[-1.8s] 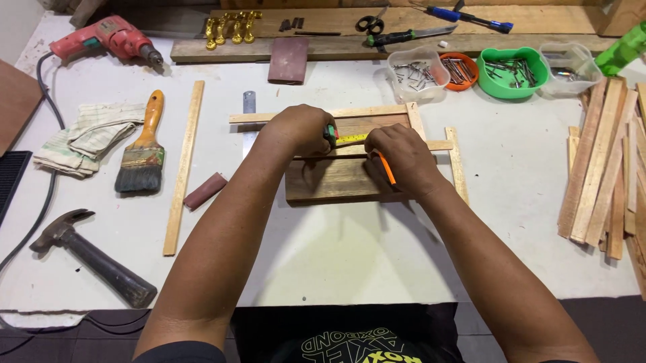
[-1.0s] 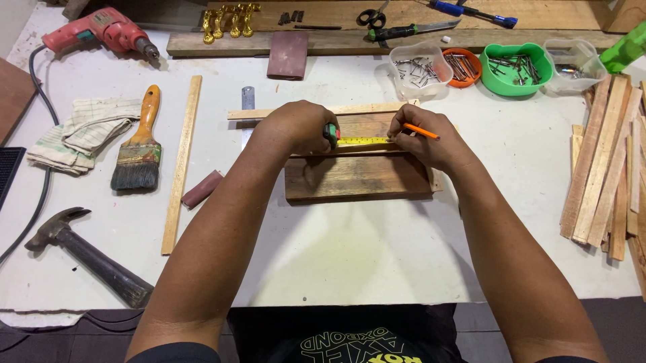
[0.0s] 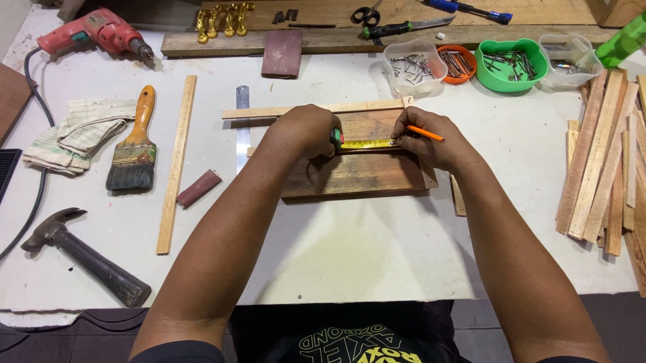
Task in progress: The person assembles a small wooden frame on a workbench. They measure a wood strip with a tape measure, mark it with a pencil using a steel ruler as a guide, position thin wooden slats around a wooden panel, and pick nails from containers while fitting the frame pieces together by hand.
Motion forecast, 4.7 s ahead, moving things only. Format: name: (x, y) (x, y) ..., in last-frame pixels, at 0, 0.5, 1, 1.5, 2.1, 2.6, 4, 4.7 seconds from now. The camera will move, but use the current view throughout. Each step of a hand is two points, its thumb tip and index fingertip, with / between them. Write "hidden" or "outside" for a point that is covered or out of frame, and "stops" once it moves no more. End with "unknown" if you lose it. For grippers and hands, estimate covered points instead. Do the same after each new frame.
green and black tape measure: (336, 139) (337, 139) (339, 140) (340, 140) (319, 134) (284, 140) (293, 144) (294, 143)
orange pencil: (423, 132) (407, 139) (377, 152) (375, 153) (387, 136) (367, 127) (338, 149) (329, 158)
left hand: (326, 157)/(336, 133) (327, 157)/(336, 137) (328, 157)/(335, 138) (328, 158)/(335, 138) (308, 154)/(321, 130) (274, 159)/(287, 138) (278, 163)/(290, 146) (280, 162)/(291, 140)
right hand: (396, 142)/(399, 135) (385, 135)/(383, 124) (359, 159)/(358, 151) (357, 159)/(357, 151) (362, 129)/(355, 118) (344, 144)/(340, 134) (313, 159)/(316, 153) (313, 165)/(314, 157)

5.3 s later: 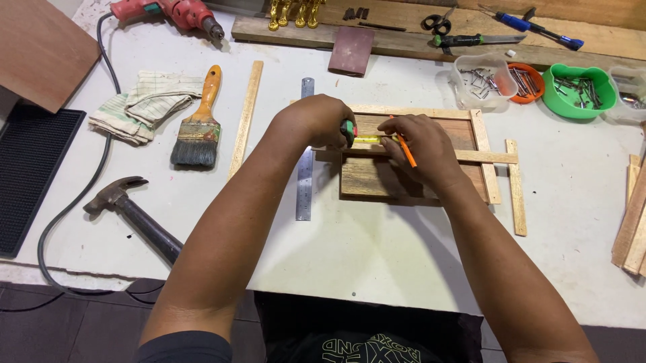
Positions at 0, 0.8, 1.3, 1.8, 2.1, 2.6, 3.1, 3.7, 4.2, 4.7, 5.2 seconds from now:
green and black tape measure: (347, 131) (345, 127) (347, 128) (349, 125) (357, 125) (368, 138) (374, 123) (374, 135) (381, 125) (368, 117) (352, 115)
orange pencil: (406, 150) (392, 133) (394, 131) (412, 101) (392, 101) (392, 109) (400, 101) (401, 106) (393, 100) (374, 101) (359, 102)
left hand: (339, 150)/(350, 127) (338, 149)/(343, 126) (341, 151)/(343, 129) (341, 144)/(349, 120) (365, 145)/(366, 122) (373, 150)/(372, 143) (376, 136)/(371, 127) (386, 148)/(381, 140) (392, 142)/(382, 114) (377, 126)/(359, 111) (361, 140)/(346, 114)
right hand: (382, 141)/(385, 128) (371, 147)/(371, 142) (372, 145)/(371, 143) (400, 113)/(404, 119) (396, 118)/(404, 126) (398, 126)/(410, 132) (406, 116)/(412, 118) (408, 121)/(413, 122) (393, 119)/(396, 122) (377, 119)/(382, 113) (368, 117)/(367, 112)

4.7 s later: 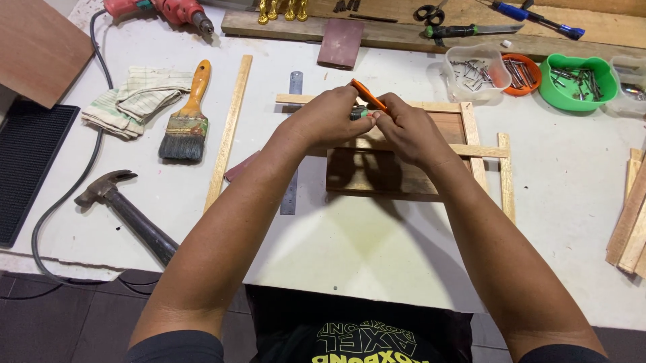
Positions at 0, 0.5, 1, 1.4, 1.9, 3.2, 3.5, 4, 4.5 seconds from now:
green and black tape measure: (360, 113) (346, 112) (303, 99) (285, 87) (269, 95) (254, 103) stops
orange pencil: (370, 96) (356, 98) (318, 82) (301, 72) (284, 82) (388, 80) (405, 83) stops
long thin wooden strip: (394, 146) (394, 146) (394, 146) (394, 146) (394, 146) (394, 146) (402, 139) (383, 143) (373, 145)
left hand: (373, 121)/(356, 106) (357, 136)/(342, 110) (304, 113)/(302, 88) (287, 100)/(284, 70) (269, 110)/(264, 84) (381, 91)/(375, 83) (387, 145)/(381, 125) (362, 148)/(359, 138) (360, 146)/(355, 133)
right hand: (373, 114)/(379, 109) (364, 113)/(365, 107) (327, 90)/(330, 84) (308, 78)/(312, 70) (295, 85)/(294, 76) (404, 95)/(401, 80) (394, 136)/(396, 124) (382, 146)/(384, 139) (372, 145)/(375, 131)

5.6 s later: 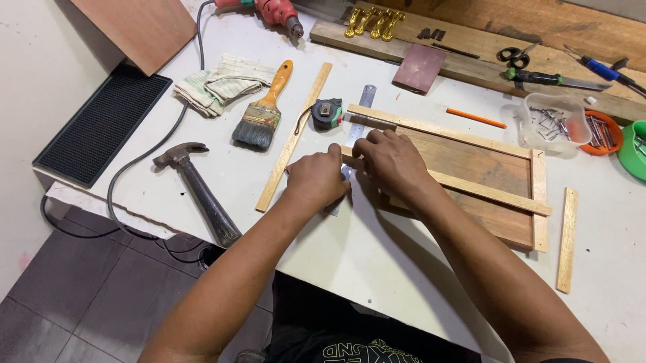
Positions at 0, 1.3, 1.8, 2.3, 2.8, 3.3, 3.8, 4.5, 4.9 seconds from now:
steel ruler: (350, 151) (346, 146) (336, 136) (334, 131) (319, 143) (347, 107) (456, 130) (495, 148) (486, 151)
long thin wooden strip: (442, 179) (452, 183) (452, 183) (452, 183) (452, 183) (452, 183) (452, 183) (456, 172) (444, 170)
left hand: (344, 187)/(331, 160) (349, 148)/(336, 145) (339, 142)/(321, 129) (335, 139)/(319, 131) (328, 131)/(320, 136) (349, 108)/(338, 104) (468, 133)/(463, 124) (510, 153)/(511, 142) (503, 153)/(500, 145)
right hand: (362, 167)/(360, 157) (365, 137)/(358, 118) (358, 117)/(352, 103) (344, 127)/(337, 113) (337, 126)/(335, 108) (359, 105)/(363, 94) (500, 150)/(494, 139) (522, 177)/(521, 164) (506, 186)/(505, 178)

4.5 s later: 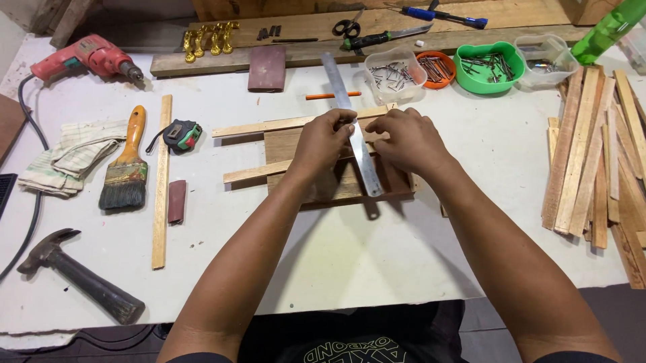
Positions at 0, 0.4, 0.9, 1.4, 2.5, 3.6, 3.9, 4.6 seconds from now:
orange pencil: (332, 96) (332, 96) (332, 96) (332, 96) (332, 96) (343, 94) (349, 89) (374, 133)
steel ruler: (351, 124) (345, 130) (334, 129) (333, 140) stops
long thin wooden strip: (328, 158) (313, 162) (295, 168) (292, 169) (296, 169) (297, 173) (297, 173) (292, 170)
left hand: (354, 126)/(354, 116) (348, 129)/(347, 122) (333, 137)/(333, 131) (336, 157)/(331, 140) (343, 178)/(332, 141) (342, 105)/(338, 87) (344, 108)/(341, 85) (340, 181)/(336, 149)
right hand: (376, 141)/(372, 130) (366, 155)/(364, 147) (347, 149)/(342, 129) (339, 155)/(342, 141) (343, 154)/(341, 141) (349, 104)/(352, 93) (358, 99)/(363, 90) (355, 145)/(358, 146)

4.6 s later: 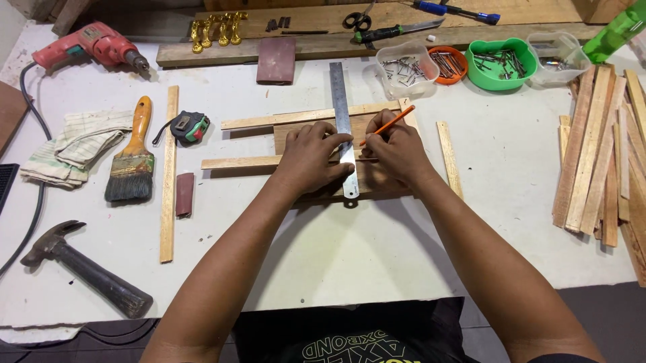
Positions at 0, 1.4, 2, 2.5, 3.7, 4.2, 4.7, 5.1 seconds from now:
orange pencil: (390, 123) (376, 136) (374, 150) (368, 142) (319, 141) (320, 147) (321, 147) (324, 143)
steel ruler: (344, 130) (345, 129) (344, 134) (346, 131) (306, 138) (301, 141) stops
left hand: (352, 171)/(349, 139) (352, 173)/(347, 143) (338, 165)/(343, 139) (344, 149)/(339, 125) (297, 161)/(296, 144) (299, 170)/(296, 144) (305, 173)/(294, 145) (305, 172)/(294, 146)
right hand: (369, 135)/(372, 136) (356, 145)/(364, 147) (358, 152)/(360, 140) (353, 144)/(358, 134) (300, 142)/(309, 131) (303, 149)/(306, 132) (304, 151)/(306, 135) (305, 137)/(305, 129)

